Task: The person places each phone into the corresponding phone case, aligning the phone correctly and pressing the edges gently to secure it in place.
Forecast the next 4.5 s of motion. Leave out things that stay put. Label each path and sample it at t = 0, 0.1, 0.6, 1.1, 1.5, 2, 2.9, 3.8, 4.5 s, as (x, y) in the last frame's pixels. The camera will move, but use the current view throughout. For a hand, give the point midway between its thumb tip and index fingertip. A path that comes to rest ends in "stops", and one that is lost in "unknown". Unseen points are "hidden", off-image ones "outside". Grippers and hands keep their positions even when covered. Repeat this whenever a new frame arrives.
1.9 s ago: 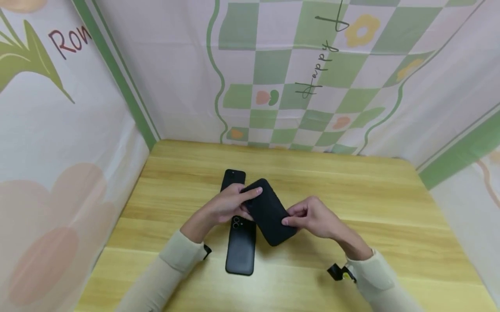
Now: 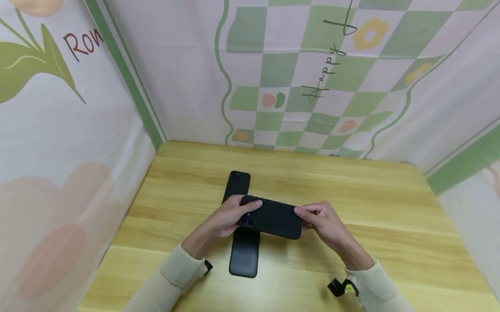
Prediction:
black phone in a black case: (270, 217) (271, 217) (272, 226) (273, 234) (269, 221) (270, 217) (270, 215) (274, 207) (274, 213)
left hand: (270, 205) (271, 205) (277, 212) (284, 225) (279, 213) (278, 209) (278, 206) stops
right hand: (304, 213) (304, 213) (304, 220) (303, 223) (299, 216) (297, 216) (299, 211) (304, 206) (302, 208)

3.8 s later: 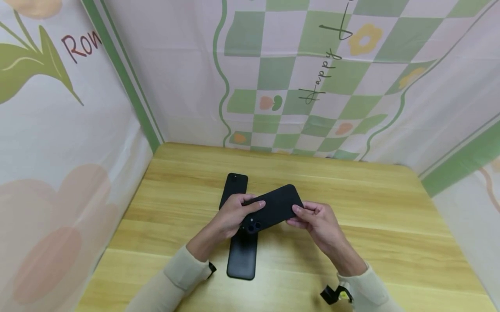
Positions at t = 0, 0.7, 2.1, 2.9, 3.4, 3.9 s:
black phone in a black case: (271, 208) (271, 214) (282, 203) (288, 211) stops
left hand: (275, 202) (274, 204) (286, 207) (295, 212) (294, 216) (290, 217)

